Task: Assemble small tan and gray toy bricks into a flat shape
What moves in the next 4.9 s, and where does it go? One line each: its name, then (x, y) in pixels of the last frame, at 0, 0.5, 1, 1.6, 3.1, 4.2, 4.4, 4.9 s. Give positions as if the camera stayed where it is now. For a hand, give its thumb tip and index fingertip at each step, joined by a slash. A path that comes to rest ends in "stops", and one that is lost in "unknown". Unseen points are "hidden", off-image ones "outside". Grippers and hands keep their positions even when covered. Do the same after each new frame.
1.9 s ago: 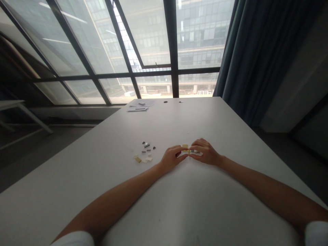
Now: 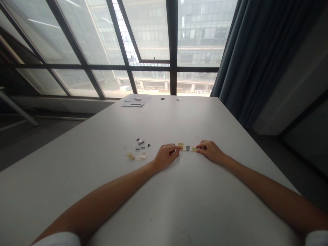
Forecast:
left hand: (178, 150)/(182, 149) (178, 150)/(183, 149) (178, 150)/(183, 150) (181, 166)/(182, 168) stops
right hand: (197, 151)/(195, 149) (197, 150)/(195, 149) (197, 150)/(195, 147) (202, 143)/(199, 143) stops

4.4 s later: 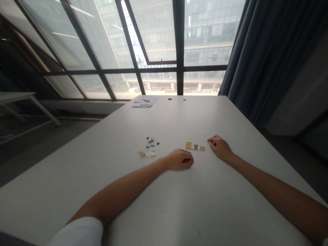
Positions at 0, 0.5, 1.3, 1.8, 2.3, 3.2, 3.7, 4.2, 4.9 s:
rectangular tan brick: (142, 154) (142, 154) (142, 154) (142, 156) (142, 155) (189, 148) (189, 152) stops
left hand: (191, 163)/(192, 166) (191, 164)/(193, 166) (155, 139)/(157, 139) (142, 156)/(139, 153) (140, 159)/(139, 156) (187, 152)/(188, 147) (188, 156)/(189, 149) stops
right hand: (211, 142)/(208, 142) (211, 143)/(207, 142) (210, 143)/(208, 143) (211, 144)/(208, 143) (210, 144)/(208, 144) (194, 153)/(189, 147) (192, 156)/(189, 150) stops

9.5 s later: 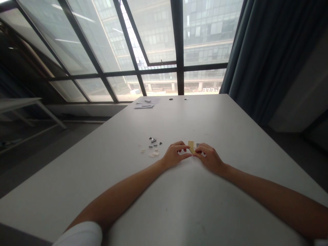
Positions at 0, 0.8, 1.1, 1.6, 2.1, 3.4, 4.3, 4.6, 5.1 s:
left hand: (192, 155)/(191, 148) (191, 154)/(190, 148) (191, 156)/(190, 151) (190, 159)/(190, 155) stops

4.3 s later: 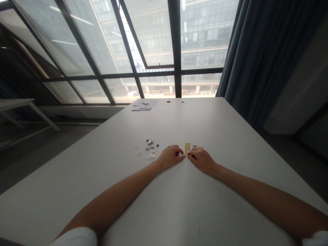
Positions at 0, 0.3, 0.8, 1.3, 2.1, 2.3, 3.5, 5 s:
left hand: (183, 157)/(183, 156) (183, 156)/(183, 156) (183, 157)/(183, 156) (176, 149)/(178, 145) (176, 151)/(179, 148) (176, 151)/(179, 149) (176, 151)/(178, 151) (150, 145)/(148, 143)
right hand: (188, 156)/(187, 157) (188, 156)/(187, 157) (189, 156)/(187, 157) (210, 137)/(205, 134) (210, 142)/(206, 141) stops

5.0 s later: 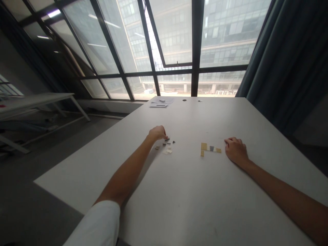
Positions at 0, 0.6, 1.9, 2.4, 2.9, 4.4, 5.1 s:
long gray brick: (167, 139) (166, 140) (205, 150) (207, 152) stops
left hand: (167, 140)/(165, 137) (166, 142)/(163, 137) (203, 151)/(202, 150) (205, 153)/(204, 151) (205, 151)/(204, 150) (206, 155)/(207, 150) (207, 157)/(208, 149)
right hand: (227, 144)/(225, 142) (227, 144)/(225, 142) (213, 149)/(210, 144) (210, 155)/(207, 152) (210, 156)/(207, 153) stops

